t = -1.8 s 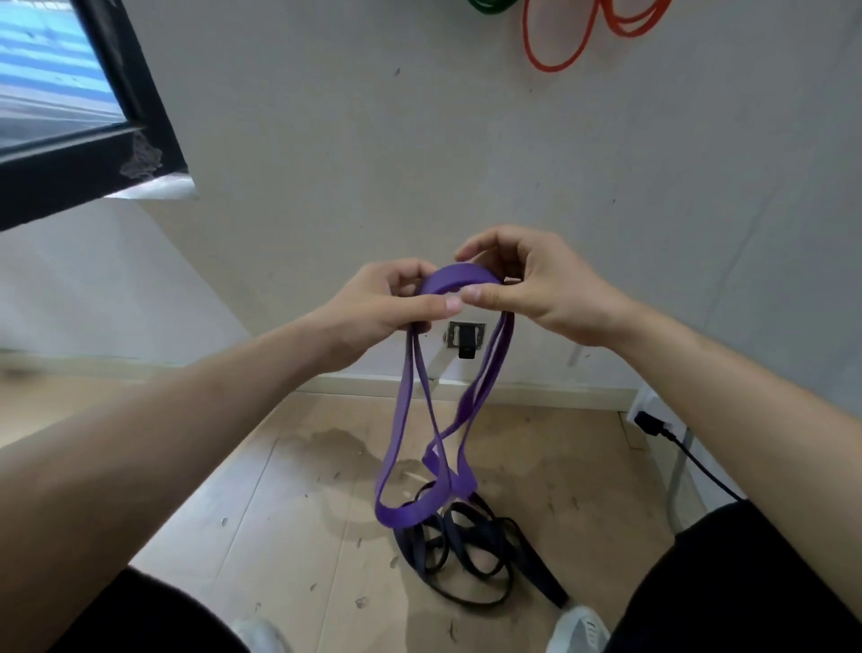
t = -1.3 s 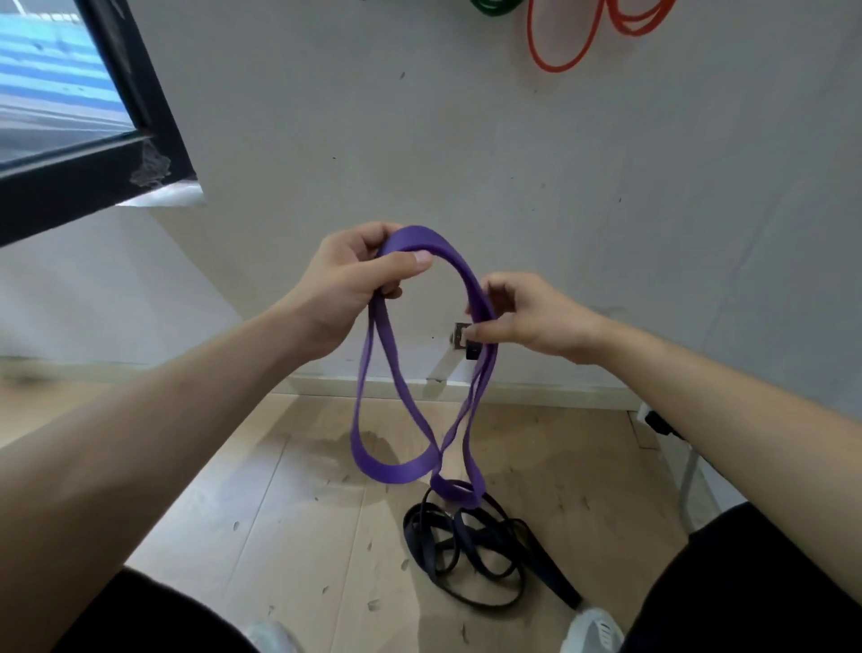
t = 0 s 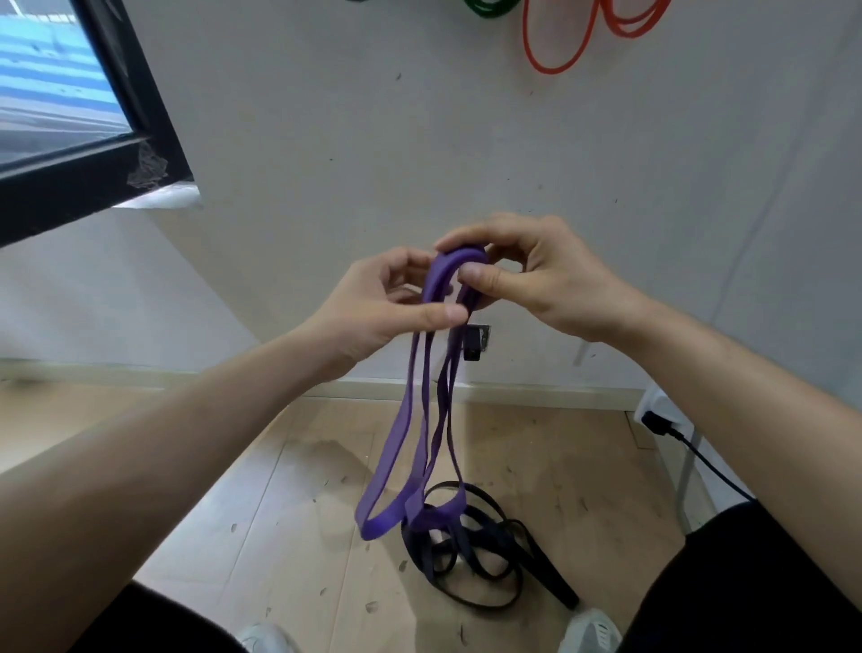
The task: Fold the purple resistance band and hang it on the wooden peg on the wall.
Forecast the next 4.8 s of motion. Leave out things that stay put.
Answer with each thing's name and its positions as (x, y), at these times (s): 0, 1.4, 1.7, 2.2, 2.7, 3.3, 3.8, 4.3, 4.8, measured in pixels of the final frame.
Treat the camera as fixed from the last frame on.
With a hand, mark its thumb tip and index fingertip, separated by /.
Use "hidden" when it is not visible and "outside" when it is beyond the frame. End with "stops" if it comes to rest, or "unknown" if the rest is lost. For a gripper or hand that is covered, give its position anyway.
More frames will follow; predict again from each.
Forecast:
purple resistance band: (455, 259) (454, 286) (443, 294) (444, 295) (472, 238) (478, 291) (462, 294) (494, 200) outside
left hand: (465, 319)/(449, 276) (464, 328)/(457, 313) (457, 329)/(444, 316) (455, 351)/(432, 340) (468, 297)/(478, 291) (467, 322)/(470, 315) (461, 340)/(452, 314) (467, 262)/(456, 231) (523, 46)/(513, 26)
right hand: (463, 269)/(443, 245) (500, 352)/(480, 295) (451, 327)/(445, 298) (459, 313)/(449, 288) (498, 242)/(491, 221) (541, 352)/(522, 332) (479, 314)/(466, 291) (514, 219)/(525, 207) (598, 71)/(610, 39)

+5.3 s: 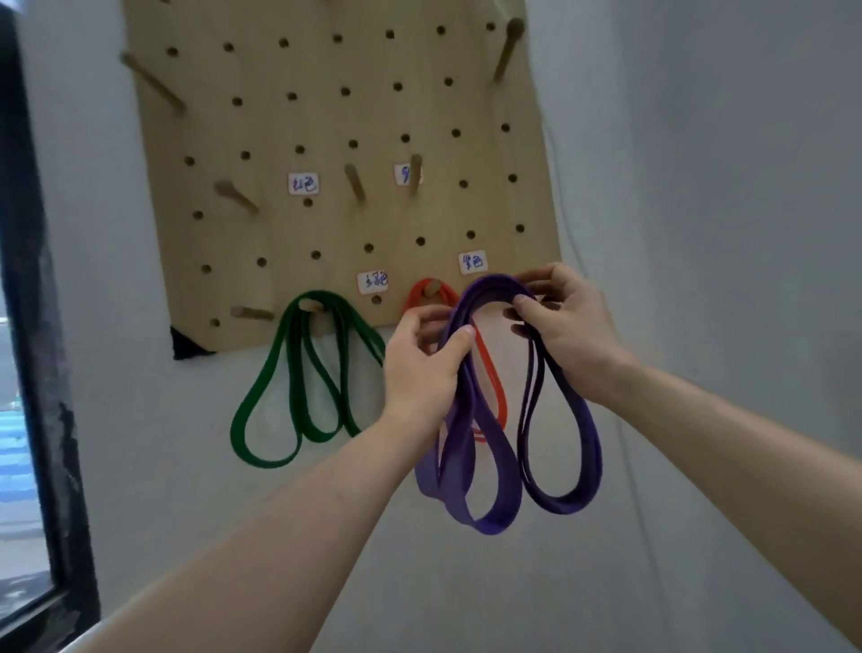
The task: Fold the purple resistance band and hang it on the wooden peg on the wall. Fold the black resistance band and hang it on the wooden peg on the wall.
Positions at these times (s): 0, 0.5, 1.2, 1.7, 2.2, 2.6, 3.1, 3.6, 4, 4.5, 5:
purple resistance band: (490, 287) (499, 263) (489, 273) (490, 275) (479, 510) stops
left hand: (469, 321)/(456, 308) (482, 301)/(473, 286) (476, 327)/(466, 271) (487, 358)/(465, 302) (465, 619)/(460, 594) outside outside outside outside outside outside
right hand: (517, 298)/(512, 282) (511, 273)/(502, 257) (508, 318)/(500, 267) (512, 349)/(509, 294) (516, 571)/(511, 562) outside outside outside outside outside outside

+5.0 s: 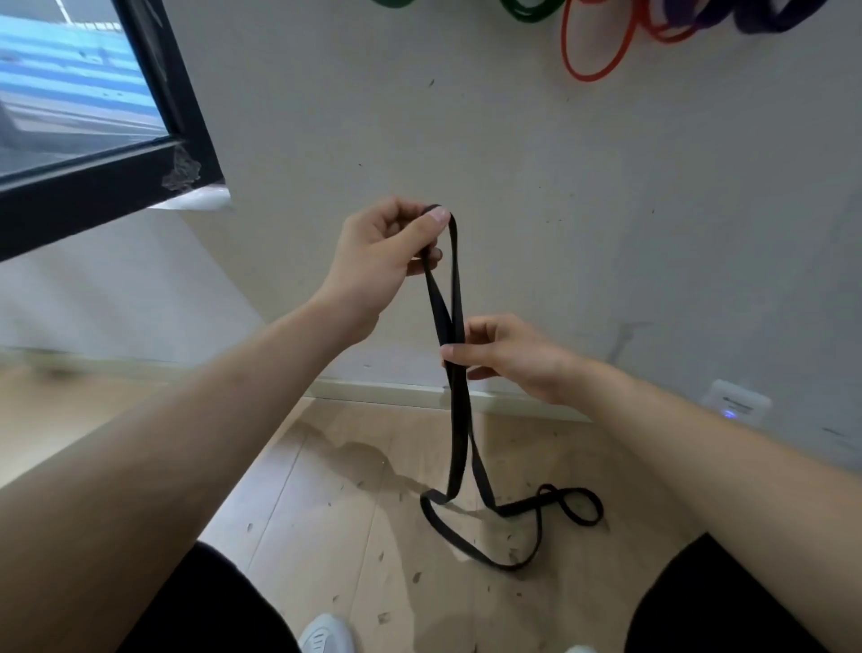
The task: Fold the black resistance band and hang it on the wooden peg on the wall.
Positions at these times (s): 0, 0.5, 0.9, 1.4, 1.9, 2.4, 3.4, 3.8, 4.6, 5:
black resistance band: (459, 397) (476, 390) (508, 350) (512, 272) (492, 237) (462, 251) (447, 389) (471, 381) (528, 348) (539, 347)
left hand: (440, 217)/(437, 225) (345, 211)/(344, 235) (349, 211)/(344, 238) (414, 307)/(415, 315) (407, 236)/(424, 264) (370, 247)/(376, 261) (432, 240)/(432, 242) (382, 209)/(387, 214) (341, 272)/(348, 290) (476, 329)/(474, 285)
right hand: (442, 353)/(445, 352) (447, 350)/(452, 329) (490, 310)/(490, 300) (557, 264)/(562, 260) (539, 280)/(533, 289) (514, 282)/(522, 283) (419, 359)/(421, 348) (433, 346)/(453, 348) (492, 305)/(499, 310) (481, 303)/(481, 302)

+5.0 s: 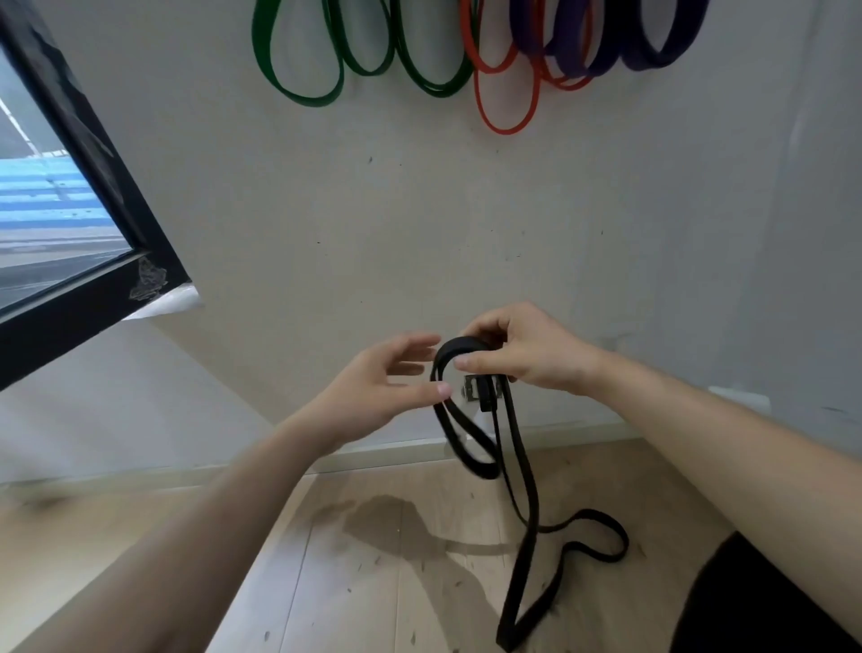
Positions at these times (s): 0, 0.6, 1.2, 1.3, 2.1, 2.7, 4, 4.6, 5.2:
black resistance band: (509, 404) (471, 380) (452, 338) (450, 338) (423, 348) (413, 343) (425, 337) (463, 374) (427, 323)
left hand: (452, 388)/(444, 342) (407, 316)/(416, 316) (339, 334)/(354, 347) (346, 353)/(361, 367) (442, 361)/(434, 359) (349, 333)/(352, 339) (384, 370)/(381, 360) (466, 389)/(460, 389) (386, 328)/(396, 341)
right hand: (453, 360)/(453, 358) (465, 401)/(460, 395) (493, 375)/(494, 365) (491, 363)/(493, 356) (455, 407)/(453, 392) (468, 383)/(453, 348) (490, 384)/(493, 369) (467, 397)/(467, 383) (483, 388)/(480, 379)

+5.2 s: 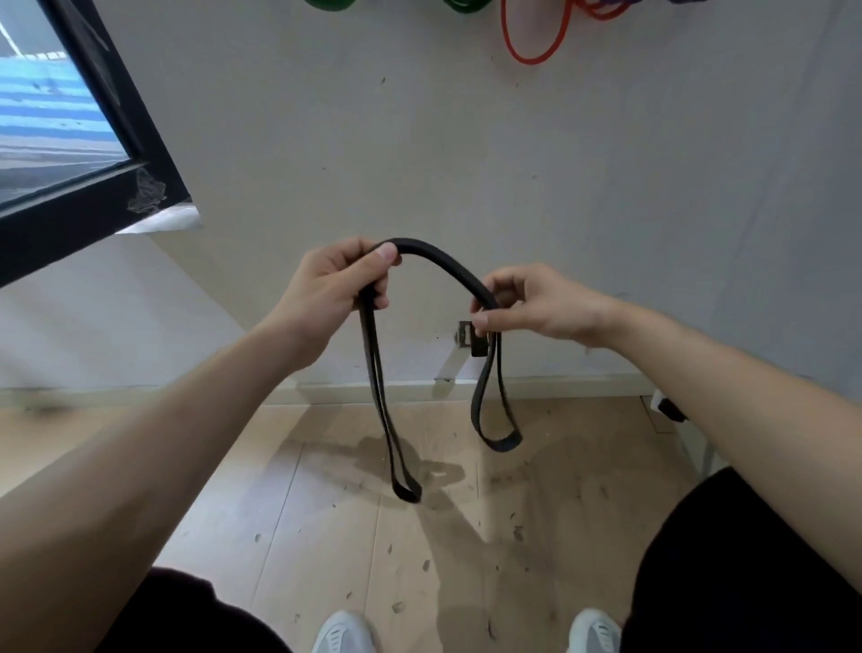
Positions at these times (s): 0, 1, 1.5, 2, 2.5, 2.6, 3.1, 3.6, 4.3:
black resistance band: (428, 252) (419, 272) (391, 282) (407, 313) (401, 354) (409, 363) (436, 300) (435, 324) (436, 263)
left hand: (388, 251)/(396, 265) (402, 274)/(410, 231) (349, 273)/(366, 245) (366, 271)/(377, 240) (337, 243)/(339, 213) (320, 246)/(323, 215) (332, 371)/(347, 337) (445, 344)/(432, 347) (380, 309)/(383, 310)
right hand: (476, 321)/(474, 313) (383, 378)/(392, 374) (429, 387)/(428, 377) (418, 394)/(412, 377) (401, 396)/(398, 384) (408, 390)/(404, 378) (461, 324)/(453, 307) (452, 342)/(448, 313) (457, 284)/(450, 273)

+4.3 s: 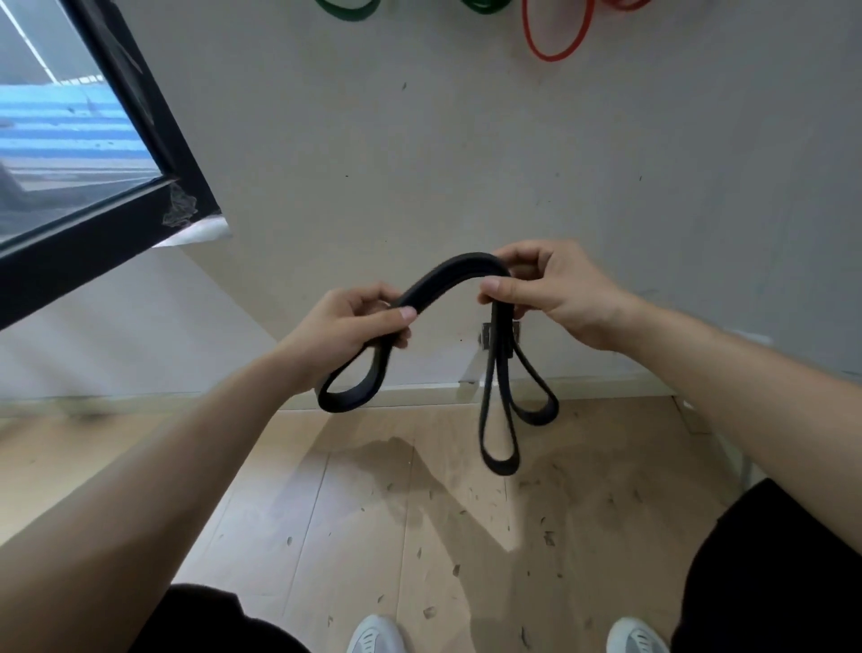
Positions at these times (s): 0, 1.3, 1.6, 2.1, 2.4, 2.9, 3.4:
black resistance band: (465, 265) outside outside outside outside outside outside
left hand: (410, 313)/(413, 314) (329, 32)/(306, 5) outside outside outside outside outside
right hand: (487, 285)/(479, 275) outside outside outside outside outside outside

